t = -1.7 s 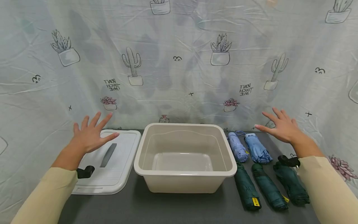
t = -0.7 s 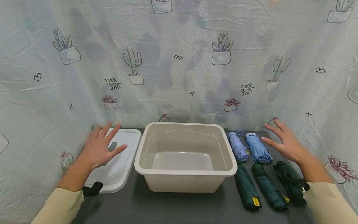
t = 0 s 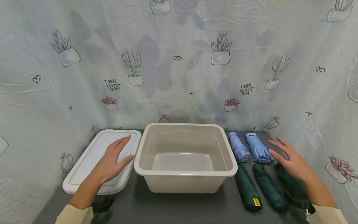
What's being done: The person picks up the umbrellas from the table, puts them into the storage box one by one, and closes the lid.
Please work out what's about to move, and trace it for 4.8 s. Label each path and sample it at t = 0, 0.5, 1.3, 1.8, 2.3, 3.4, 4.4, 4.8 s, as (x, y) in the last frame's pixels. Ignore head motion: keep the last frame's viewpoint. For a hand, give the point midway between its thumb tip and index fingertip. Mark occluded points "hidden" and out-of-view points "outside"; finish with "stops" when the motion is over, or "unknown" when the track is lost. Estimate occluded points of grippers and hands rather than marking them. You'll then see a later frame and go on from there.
dark green folded umbrella: (291, 183) (291, 183) (291, 183) (290, 182) (290, 182) (290, 181) (280, 167) (275, 162)
left hand: (129, 148) (130, 148) (135, 145) (137, 144) (138, 144) stops
right hand: (271, 147) (274, 161) (282, 174) (283, 177) (283, 178) (283, 177) (274, 164) (270, 157)

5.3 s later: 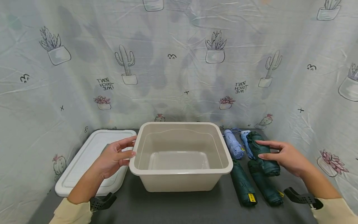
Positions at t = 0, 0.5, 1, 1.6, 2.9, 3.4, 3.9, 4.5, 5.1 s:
dark green folded umbrella: (263, 154) (255, 148) (243, 142) (223, 136) (181, 141) (174, 145) (166, 148) (161, 155) (158, 160)
right hand: (258, 149) (249, 143) (237, 136) (218, 130) (175, 134) (166, 138) (157, 143) (152, 152) (150, 160)

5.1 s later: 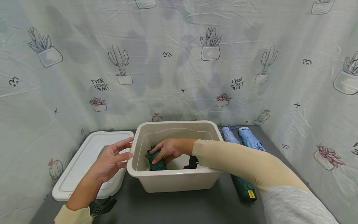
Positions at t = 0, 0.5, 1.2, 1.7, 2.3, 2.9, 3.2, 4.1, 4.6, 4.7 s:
right hand: (149, 160) (151, 160) (159, 140) (173, 127) (202, 119) (227, 126) (235, 133) (250, 157) (252, 164) (252, 166)

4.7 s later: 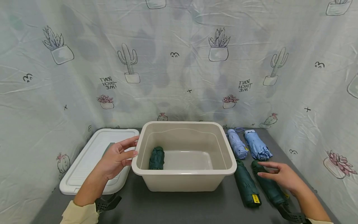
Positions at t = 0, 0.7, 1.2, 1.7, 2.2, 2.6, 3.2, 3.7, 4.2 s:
dark green folded umbrella with yellow tag: (268, 184) (268, 183) (267, 183) (268, 184) (266, 186) (266, 186) (268, 187) (267, 183) (265, 171)
right hand: (258, 169) (260, 177) (260, 177) (259, 178) (259, 179) (259, 178) (259, 178) (258, 172) (254, 161)

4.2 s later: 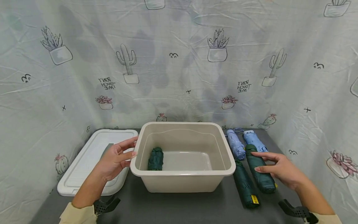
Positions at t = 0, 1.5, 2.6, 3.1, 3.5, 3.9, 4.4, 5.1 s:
dark green folded umbrella with yellow tag: (260, 169) (217, 137) (187, 144) (179, 148) (176, 155) (174, 157) (173, 159) (169, 160)
right hand: (254, 162) (211, 129) (179, 138) (170, 142) (167, 152) (166, 156) (165, 159) (165, 156)

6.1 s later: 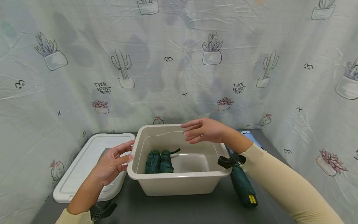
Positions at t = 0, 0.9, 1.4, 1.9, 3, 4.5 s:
right hand: (183, 131) (211, 127) (226, 135) (233, 150) (237, 180) (238, 184)

